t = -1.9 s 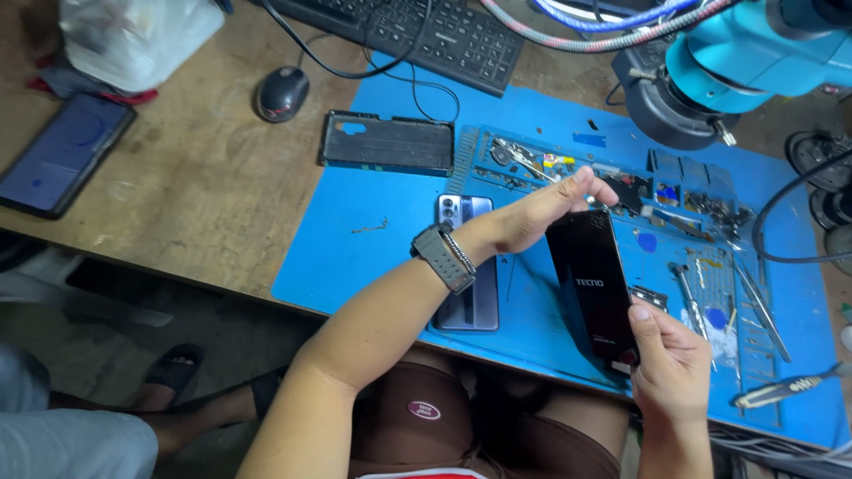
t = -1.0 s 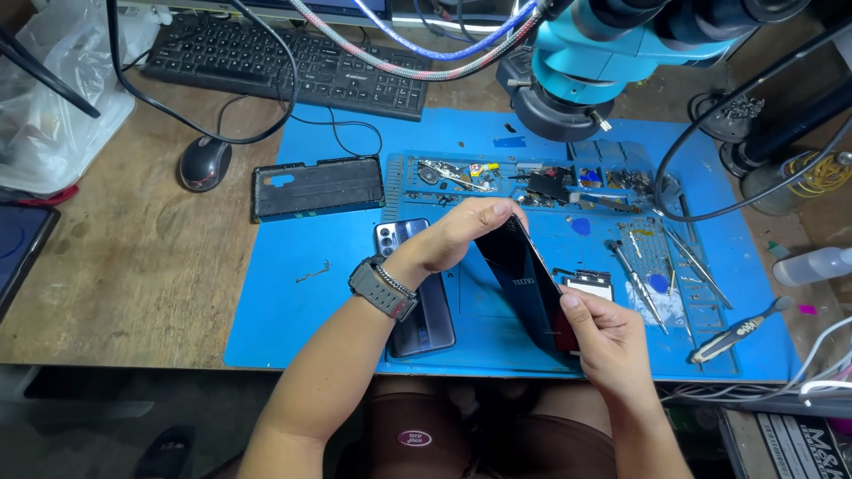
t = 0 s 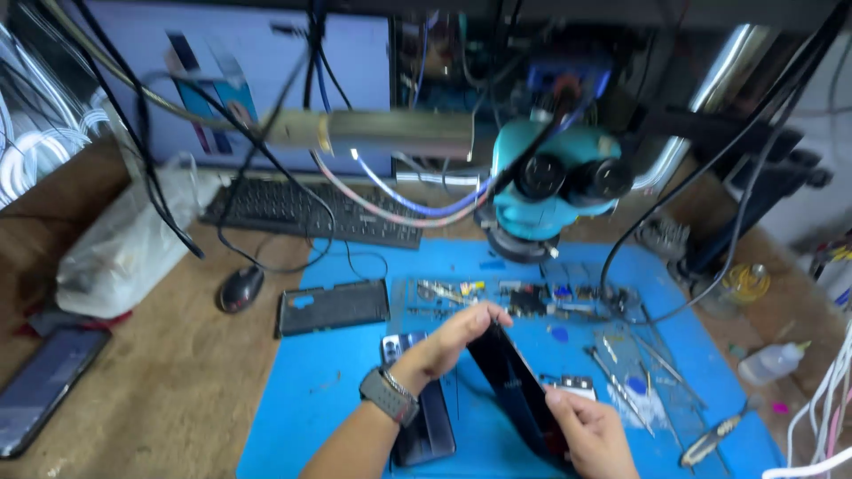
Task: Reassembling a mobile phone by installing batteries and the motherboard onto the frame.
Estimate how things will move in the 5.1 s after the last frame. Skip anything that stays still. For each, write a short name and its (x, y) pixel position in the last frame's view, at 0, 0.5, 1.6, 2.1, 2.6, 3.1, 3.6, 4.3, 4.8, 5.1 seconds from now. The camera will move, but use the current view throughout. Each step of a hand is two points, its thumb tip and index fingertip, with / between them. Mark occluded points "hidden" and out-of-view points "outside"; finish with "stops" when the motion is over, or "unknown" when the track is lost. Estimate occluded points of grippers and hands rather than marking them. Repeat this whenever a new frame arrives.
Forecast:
left hand: (488, 313)/(511, 325) (490, 315)/(511, 327) (477, 312)/(512, 327) (486, 325)/(512, 329) (518, 370)/(496, 357) (515, 370)/(495, 360) (518, 370)/(498, 359) (506, 345)/(494, 347) (493, 333)/(491, 341) (492, 334)/(489, 341)
right hand: (551, 391)/(532, 391) (550, 391)/(529, 387) (551, 410)/(540, 404) (549, 412)/(539, 404) (567, 433)/(557, 419) outside outside outside outside/(587, 469) outside/(584, 463)

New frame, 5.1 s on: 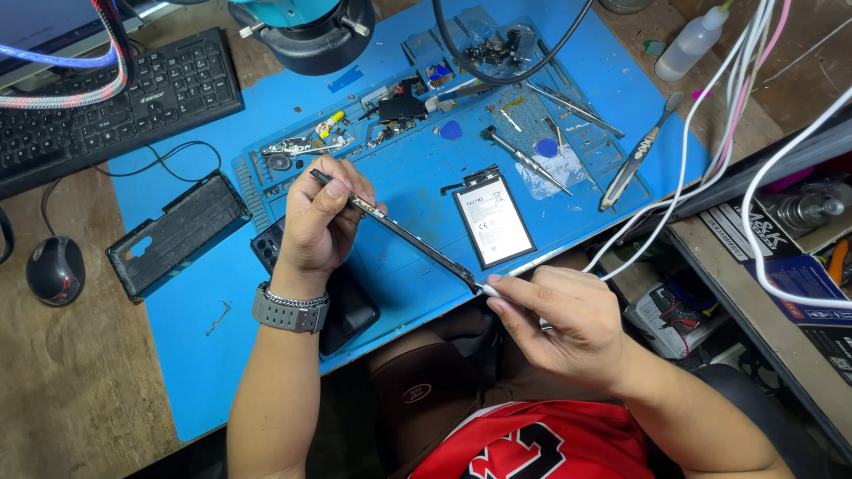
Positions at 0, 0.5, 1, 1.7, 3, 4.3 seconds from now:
black Tecno phone with open back: (395, 230) (420, 229) (425, 232) (421, 232) (424, 229) (415, 231)
white charging cable: (619, 239) (604, 232) (589, 240) (585, 242) (572, 263) (549, 265)
left hand: (339, 181)/(346, 189) (373, 185)/(363, 194) (387, 186)/(370, 205) (325, 163)/(374, 159) (317, 162)/(358, 136) (368, 176)/(367, 205)
right hand: (497, 297)/(484, 279) (507, 283)/(509, 276) (499, 264)/(492, 265) (504, 263)/(503, 271) (503, 257)/(509, 263) (575, 326)/(590, 347)

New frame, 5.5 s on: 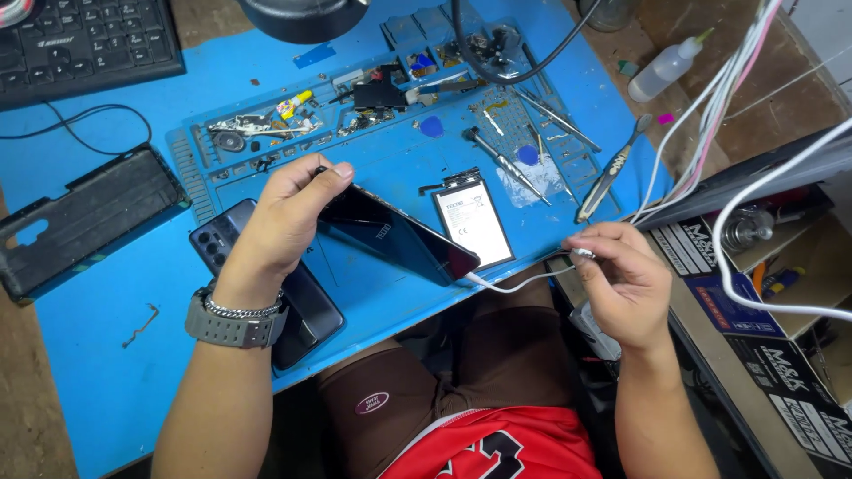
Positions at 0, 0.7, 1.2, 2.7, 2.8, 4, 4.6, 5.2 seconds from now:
white charging cable: (546, 275) (539, 293) (574, 279) (590, 253) (591, 254) (594, 251) stops
left hand: (347, 168)/(338, 198) (355, 170)/(341, 194) (349, 165)/(322, 193) (324, 154)/(368, 153) stops
right hand: (572, 254)/(571, 241) (515, 286)/(512, 263) (490, 257)/(481, 236) (486, 258)/(469, 247) stops

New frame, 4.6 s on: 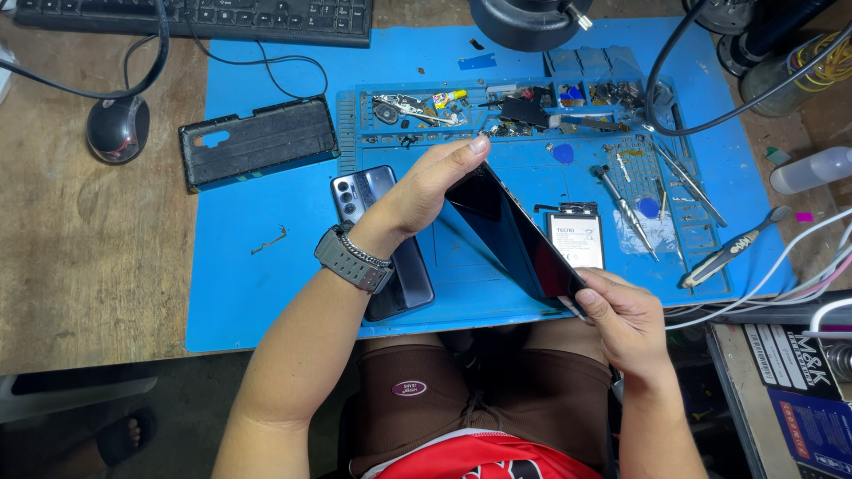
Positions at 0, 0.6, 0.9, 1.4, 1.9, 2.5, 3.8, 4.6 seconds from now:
black Tecno phone with open back: (513, 236) (513, 235) (513, 236) (514, 255) (501, 271) (507, 270) (552, 262) (552, 241)
white charging cable: (719, 311) (721, 312) (721, 312) (727, 317) (656, 272) stops
left hand: (474, 152)/(502, 162) (473, 149)/(503, 159) (475, 149)/(505, 157) (506, 205)/(488, 201) (499, 203)/(467, 220) (501, 215)/(462, 222) (508, 274)/(532, 221) (516, 239)/(518, 219)
right hand: (582, 288)/(566, 272) (581, 289)/(568, 274) (582, 289)/(567, 273) (559, 323)/(557, 300) (511, 351)/(518, 324) (499, 349)/(533, 293) (583, 319)/(587, 265) (611, 282)/(588, 243)

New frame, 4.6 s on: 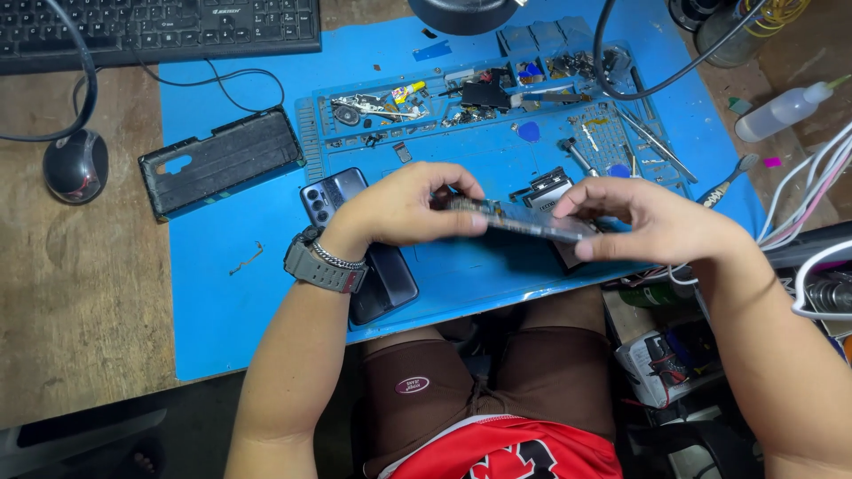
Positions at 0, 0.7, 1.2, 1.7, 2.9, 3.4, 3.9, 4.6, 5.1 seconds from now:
black Tecno phone with open back: (519, 222) (512, 234) (513, 234) (506, 237) stops
silver precision screwdriver with black cap: (582, 160) (582, 160) (588, 151) (488, 158) (454, 170) (452, 163) (456, 166) (456, 170) (465, 169)
left hand: (481, 225)/(483, 205) (457, 269)/(471, 219) (453, 266)/(464, 196) (450, 256)/(456, 197) (449, 255)/(455, 200) (449, 254)/(454, 202) (448, 253)/(455, 201) (450, 253)/(450, 208) (459, 227)/(451, 207)
right hand: (582, 254)/(555, 219) (543, 271)/(539, 223) (601, 168)/(613, 165) (495, 178)/(527, 109) (464, 185)/(463, 133) (446, 188)/(457, 136) (461, 169)/(467, 131) (463, 164)/(468, 138) (479, 158)/(475, 137)

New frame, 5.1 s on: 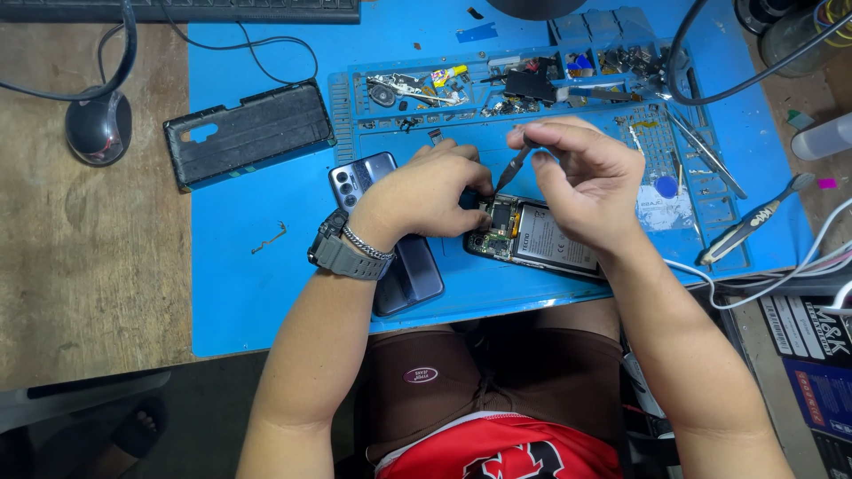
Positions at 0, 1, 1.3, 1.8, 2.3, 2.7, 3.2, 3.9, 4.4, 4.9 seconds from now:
black Tecno phone with open back: (535, 236) (545, 236) (551, 237) (552, 237) (559, 239) (558, 245) (562, 248) (555, 247) stops
silver precision screwdriver with black cap: (514, 165) (563, 161) (625, 158) (622, 165) (637, 165) stops
metal tweezers: (707, 154) (707, 154) (707, 154) (707, 154) (688, 140) (696, 149) (698, 185) (592, 227) (595, 232) (613, 253)
left hand: (491, 222)/(484, 201) (490, 194)/(474, 203) (492, 194)/(476, 199) (486, 197)/(474, 191) (473, 197)/(465, 213) (482, 201)/(478, 209) (487, 204)/(488, 216) (495, 188)/(489, 205) (494, 190)/(489, 203) (476, 179)/(473, 198)
right hand: (526, 153)/(526, 130) (567, 161)/(601, 117) (636, 150)/(682, 112) (619, 159)/(605, 132) (700, 162)/(702, 154) (709, 175)/(704, 161) (701, 207)/(703, 189) (611, 245)/(609, 228) (610, 250)/(611, 229) (606, 262)/(606, 238)

